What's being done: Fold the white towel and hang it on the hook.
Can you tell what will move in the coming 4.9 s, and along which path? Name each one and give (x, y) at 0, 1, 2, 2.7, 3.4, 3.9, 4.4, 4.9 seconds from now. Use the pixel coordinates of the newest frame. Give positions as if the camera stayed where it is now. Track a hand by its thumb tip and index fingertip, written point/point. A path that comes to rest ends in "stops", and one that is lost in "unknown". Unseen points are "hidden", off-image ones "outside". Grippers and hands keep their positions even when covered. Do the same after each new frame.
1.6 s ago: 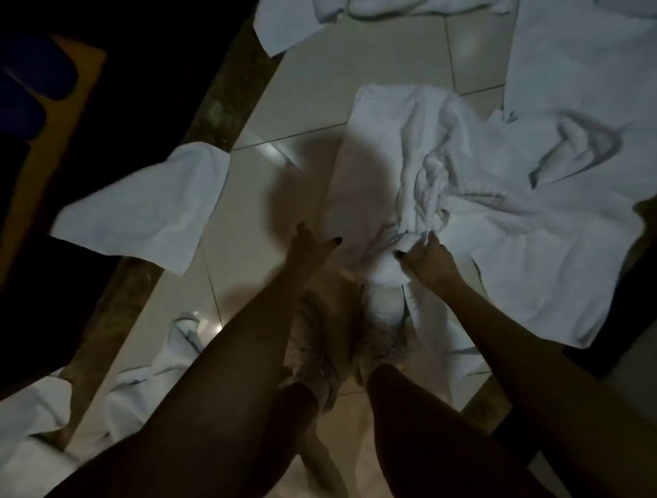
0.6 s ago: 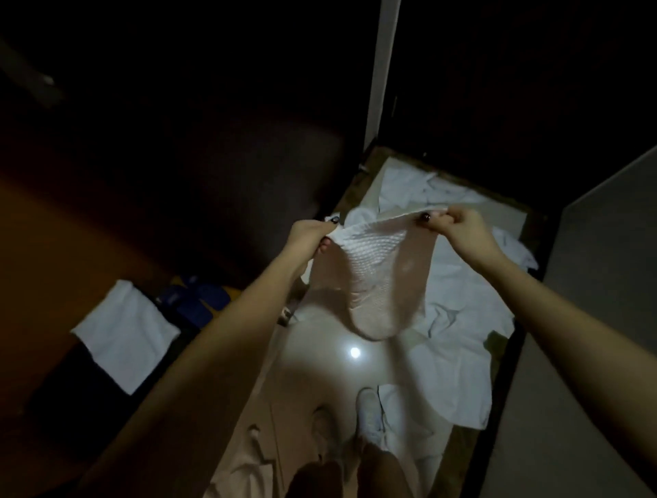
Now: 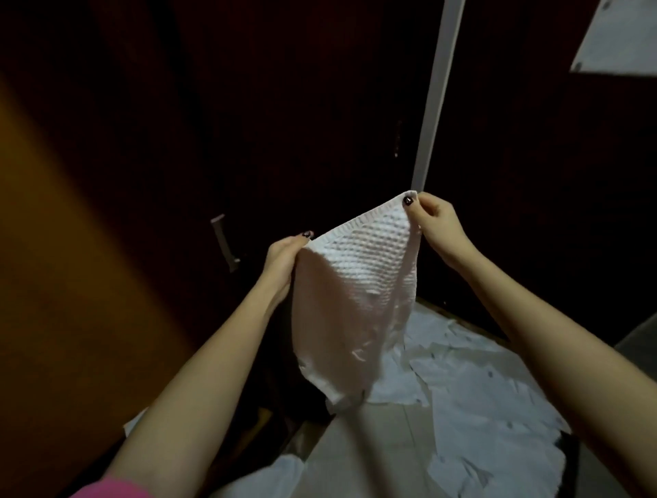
white waffle-textured towel: (354, 298) (299, 322) (203, 361) (146, 384) (94, 401) (44, 424) (8, 467) (103, 400)
left hand: (309, 240)/(314, 237) (242, 196)/(243, 211) (101, 237)/(110, 261) outside outside outside outside outside
right hand: (406, 199)/(413, 222) (277, 267)/(285, 286) (237, 304)/(225, 318) (203, 274)/(210, 294) (147, 233)/(165, 245) (147, 311)/(165, 311) (92, 272)/(105, 274) (124, 219)/(107, 203)

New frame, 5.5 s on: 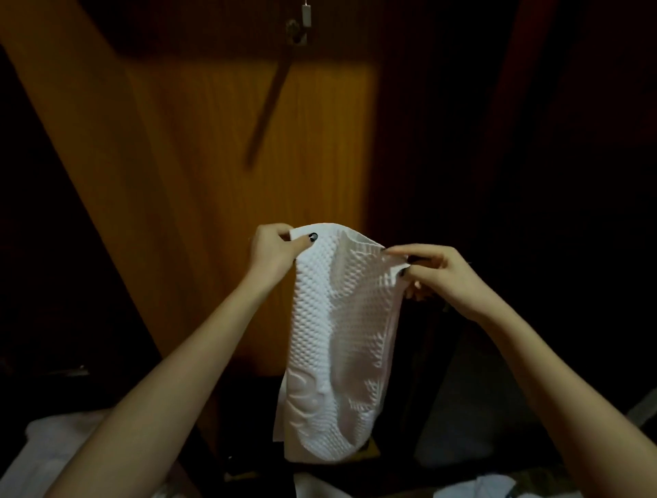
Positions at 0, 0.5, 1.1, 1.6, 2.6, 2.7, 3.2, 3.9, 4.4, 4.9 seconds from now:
white waffle-textured towel: (339, 344) (341, 352) (333, 353) (328, 348) (345, 299) (346, 299) (362, 289) (391, 289) (380, 297) (371, 349)
left hand: (313, 234)/(305, 245) (332, 221)/(325, 240) (344, 248)/(348, 227) (317, 240)/(326, 228) (311, 159)/(312, 147) (309, 171)/(297, 157) (347, 289)/(344, 301) (367, 278)/(351, 290) (361, 264)/(367, 231) (350, 233)/(328, 207)
right hand: (405, 274)/(384, 255) (344, 248)/(350, 247) (334, 227)/(351, 229) (362, 262)/(377, 255) (352, 193)/(352, 181) (353, 182)/(354, 169) (378, 160)/(374, 152) (419, 145)/(410, 142) (444, 138)/(403, 176) (383, 255)/(372, 251)

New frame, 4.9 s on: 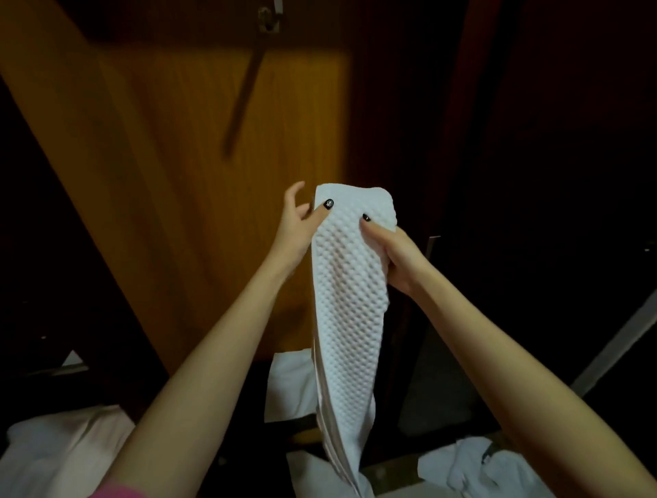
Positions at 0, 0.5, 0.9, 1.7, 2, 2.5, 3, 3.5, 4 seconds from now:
white waffle-textured towel: (351, 308) (358, 276) (356, 250) (316, 261) (325, 266) (339, 268) (349, 284) (325, 265) (304, 235)
left hand: (328, 204)/(307, 182) (343, 319)/(342, 314) (312, 357)/(309, 356) (223, 341)/(229, 335) (241, 340)/(238, 345) (325, 290)/(319, 288) (335, 314)/(322, 322) (301, 279)/(302, 274) (276, 237)/(276, 240)
right hand: (358, 223)/(349, 221) (383, 184)/(365, 192) (399, 162)/(376, 172) (384, 183)/(369, 201) (368, 182)/(348, 193) (344, 170)/(326, 186) (371, 175)/(357, 189) (381, 186)/(383, 182) (376, 138)/(371, 147)

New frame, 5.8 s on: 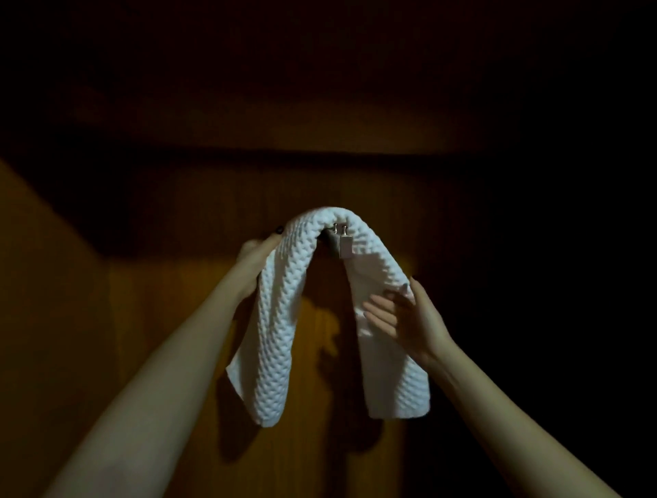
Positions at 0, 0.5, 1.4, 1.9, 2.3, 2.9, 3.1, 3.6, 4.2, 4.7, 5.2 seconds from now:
white waffle-textured towel: (328, 287) (322, 314) (344, 321) (354, 357) (345, 422) stops
left hand: (284, 235)/(288, 248) (308, 247)/(305, 216) (305, 355)/(304, 365) (328, 440)/(316, 418) outside outside outside outside outside outside outside
right hand: (407, 279)/(384, 289) (343, 266)/(338, 243) (369, 354)/(369, 359) (384, 425)/(396, 397) outside unknown

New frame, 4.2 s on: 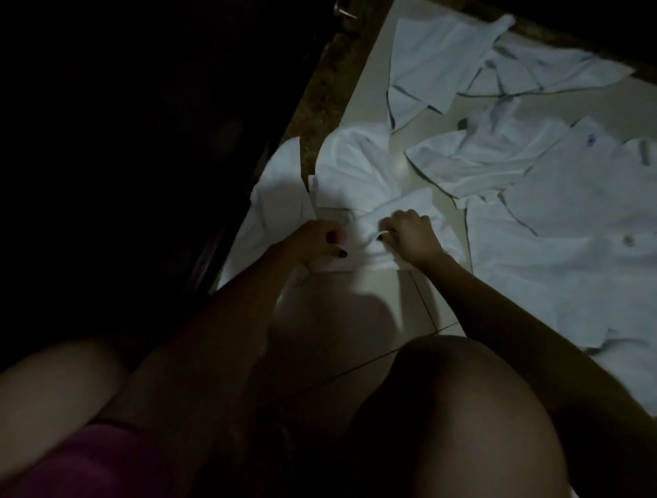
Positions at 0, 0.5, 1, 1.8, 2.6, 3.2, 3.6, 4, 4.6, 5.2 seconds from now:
small plain white towel: (375, 234) (443, 234) hidden hidden hidden hidden hidden hidden hidden hidden
left hand: (343, 255)/(334, 248) (519, 83)/(419, 87) unknown

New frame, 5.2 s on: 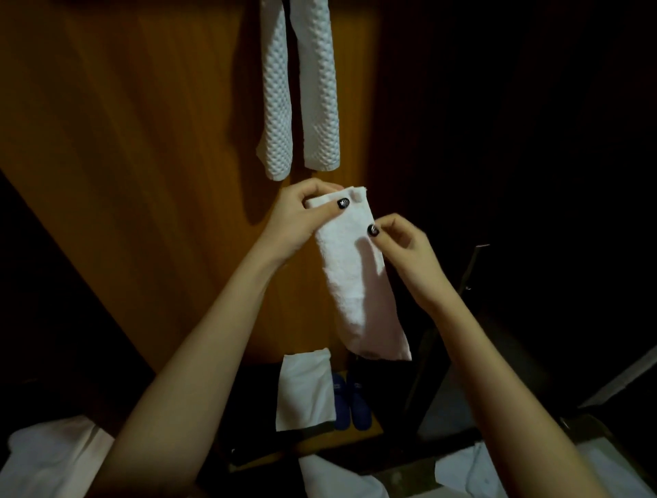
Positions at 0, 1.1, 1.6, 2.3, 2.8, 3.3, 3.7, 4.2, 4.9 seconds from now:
small plain white towel: (359, 275) (384, 187) (386, 179) (352, 194) (338, 187) (322, 74) outside outside outside
left hand: (344, 202)/(344, 197) (332, 97)/(327, 104) (340, 79)/(340, 83) (341, 76)/(349, 75) (255, 104)/(257, 106) (202, 30)/outside outside outside outside
right hand: (367, 230)/(366, 239) (429, 231)/(430, 243) (431, 226)/(423, 219) (378, 260)/(349, 260) (400, 229)/(391, 251) (417, 85)/(405, 75) outside outside outside

